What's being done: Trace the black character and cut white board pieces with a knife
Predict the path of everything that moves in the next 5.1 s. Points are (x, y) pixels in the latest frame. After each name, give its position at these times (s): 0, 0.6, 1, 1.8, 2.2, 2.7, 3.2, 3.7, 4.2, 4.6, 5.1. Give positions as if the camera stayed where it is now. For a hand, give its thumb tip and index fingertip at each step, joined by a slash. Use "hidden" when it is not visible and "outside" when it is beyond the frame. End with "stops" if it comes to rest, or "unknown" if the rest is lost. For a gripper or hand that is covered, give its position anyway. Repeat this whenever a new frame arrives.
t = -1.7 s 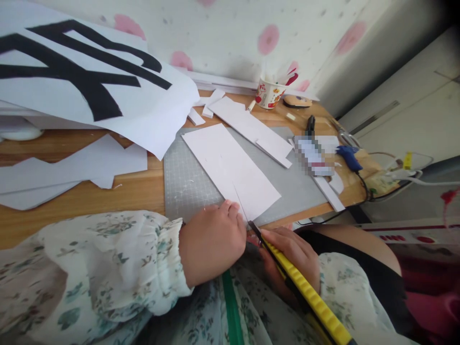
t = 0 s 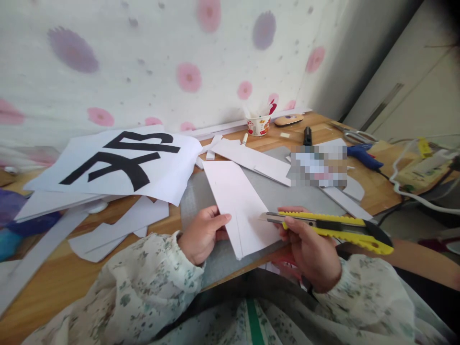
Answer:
yellow and black utility knife: (329, 227) (321, 235) (383, 236) (344, 237) (350, 246) (321, 201) (283, 190) (283, 191) (283, 193) (285, 196) (286, 200)
wide white foam board piece: (237, 206) (233, 205) (229, 248) (258, 240) (257, 242) (246, 233) stops
left hand: (239, 214)/(234, 212) (233, 212)/(226, 203) (203, 244)/(210, 236) (231, 189)/(233, 181) (218, 218)/(215, 209) (248, 249)/(248, 226) (249, 262)/(251, 227) stops
right hand: (284, 215)/(281, 212) (276, 226)/(272, 220) (316, 223)/(309, 212) (293, 229)/(287, 222) (293, 230)/(292, 225) (275, 205)/(277, 197) (253, 194)/(254, 189) (252, 196)/(253, 191) (253, 197)/(252, 193) (255, 200)/(254, 194) (256, 200)/(255, 196)

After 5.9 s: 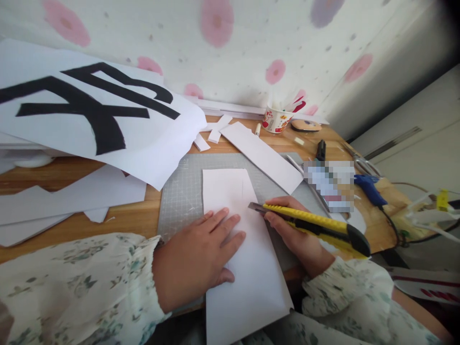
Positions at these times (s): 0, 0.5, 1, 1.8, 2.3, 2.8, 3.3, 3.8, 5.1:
yellow and black utility knife: (310, 223) (302, 217) (302, 218) (307, 222) (309, 232) (313, 239) (320, 243) (325, 250) (326, 296)
left hand: (231, 277)/(243, 234) (231, 279)/(244, 235) (234, 267)/(243, 225) (234, 268)/(239, 227) (238, 270)/(240, 226) (237, 271)/(238, 226) (240, 271)/(238, 226) (240, 269)/(239, 225) (240, 267)/(245, 219)
right hand: (267, 212)/(265, 205) (261, 208)/(259, 200) (261, 210)/(258, 203) (265, 211)/(262, 205) (268, 218)/(265, 211) (272, 223)/(268, 219) (274, 225)/(271, 221) (278, 231)/(273, 227) (281, 252)/(279, 244)

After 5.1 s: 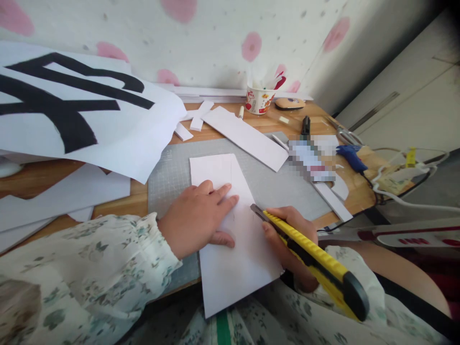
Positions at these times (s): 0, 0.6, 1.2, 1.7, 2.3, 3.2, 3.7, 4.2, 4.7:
yellow and black utility knife: (308, 252) (307, 270) (306, 277) (331, 238) (307, 219) (311, 233) (315, 238) (323, 249) (308, 194)
wide white foam board piece: (230, 223) (230, 223) (230, 223) (238, 219) (218, 227) (215, 225) (215, 225) (215, 225) (214, 214)
left hand: (232, 243)/(234, 200) (234, 242)/(235, 199) (233, 241)/(233, 199) (232, 283)/(246, 228) (254, 300)/(251, 248) (232, 285)/(241, 228) (232, 285)/(242, 227) (232, 286)/(241, 227) (244, 267)/(246, 226)
right hand: (267, 223)/(266, 216) (267, 232)/(268, 226) (267, 236)/(268, 230) (279, 216)/(278, 211) (260, 212)/(258, 208) (264, 217)/(260, 212) (267, 221)/(262, 217) (272, 224)/(267, 219) (263, 193)/(261, 189)

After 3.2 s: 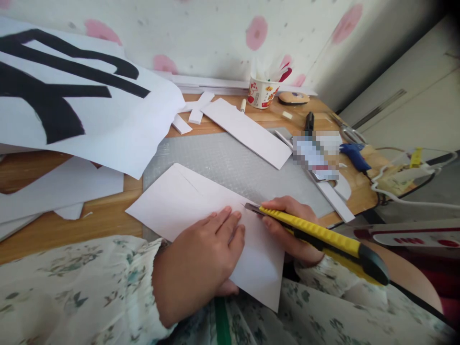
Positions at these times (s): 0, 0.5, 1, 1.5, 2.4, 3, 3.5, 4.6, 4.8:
yellow and black utility knife: (316, 236) (321, 241) (329, 253) (314, 195) (322, 214) (323, 217) (319, 231) (328, 271) (331, 279)
wide white foam board piece: (214, 224) (214, 224) (214, 224) (213, 213) stops
left hand: (231, 286)/(241, 228) (231, 285)/(242, 227) (230, 287)/(241, 227) (243, 268)/(247, 226) (240, 257)/(245, 220) (241, 255)/(246, 219) (240, 252)/(246, 219) (240, 250)/(245, 220) (240, 249)/(246, 220)
right hand: (266, 217)/(262, 212) (269, 222)/(264, 217) (275, 225)/(270, 220) (266, 193)/(263, 188) (268, 201)/(266, 196) (268, 201)/(266, 197) (269, 206)/(269, 204) (276, 225)/(275, 222) (277, 228)/(275, 225)

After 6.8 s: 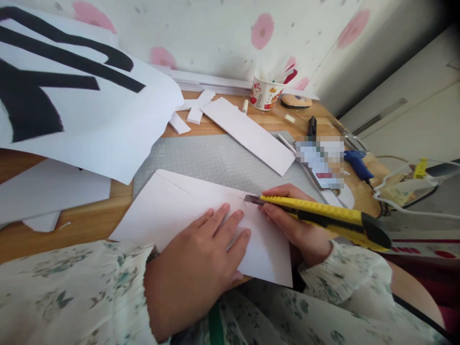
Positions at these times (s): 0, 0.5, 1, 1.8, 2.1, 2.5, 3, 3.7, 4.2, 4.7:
yellow and black utility knife: (321, 215) (329, 224) (330, 217) (333, 234) (334, 244) (333, 265) (334, 291) (323, 315) (320, 332) (400, 305)
left hand: (241, 274)/(247, 232) (240, 271)/(247, 232) (241, 273)/(246, 234) (241, 271)/(247, 232) (241, 270)/(248, 232) (241, 266)/(248, 231) (240, 264)/(248, 232) (241, 262)/(246, 232) (238, 262)/(244, 233) (234, 262)/(245, 233)
right hand: (264, 206)/(264, 196) (271, 211)/(269, 204) (272, 207)/(273, 200) (273, 215)/(271, 209) (273, 218)/(273, 213) (275, 225)/(275, 222) (276, 238)/(277, 233) (273, 255)/(275, 250) (272, 269)/(276, 265) (312, 238)/(311, 231)

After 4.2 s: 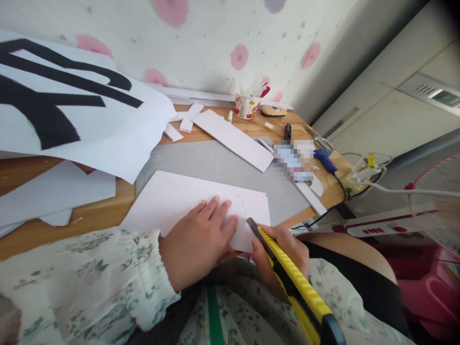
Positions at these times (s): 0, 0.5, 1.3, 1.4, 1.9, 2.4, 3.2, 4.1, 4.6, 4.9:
yellow and black utility knife: (291, 278) (342, 249) (325, 220) (326, 221) (301, 223) (281, 223) (281, 234) (287, 249) (300, 263) (315, 279)
wide white foam board piece: (200, 211) (204, 213) (223, 202) (223, 201) (221, 196) stops
left hand: (230, 243)/(234, 220) (227, 244)/(235, 220) (225, 238)/(232, 228) (231, 254)/(235, 239) (242, 268)/(241, 263) (227, 248)/(230, 243) (224, 249)/(229, 244) (226, 248)/(230, 245) (224, 251)/(229, 244) (224, 251)/(229, 243)
right hand: (256, 242)/(259, 237) (285, 214)/(284, 209) (284, 207)/(281, 208) (283, 208)/(281, 207) (250, 213)/(250, 206) (236, 208)/(234, 204) (236, 214)/(232, 210) (250, 227)/(244, 224) (264, 244)/(257, 238) (277, 261)/(275, 261)

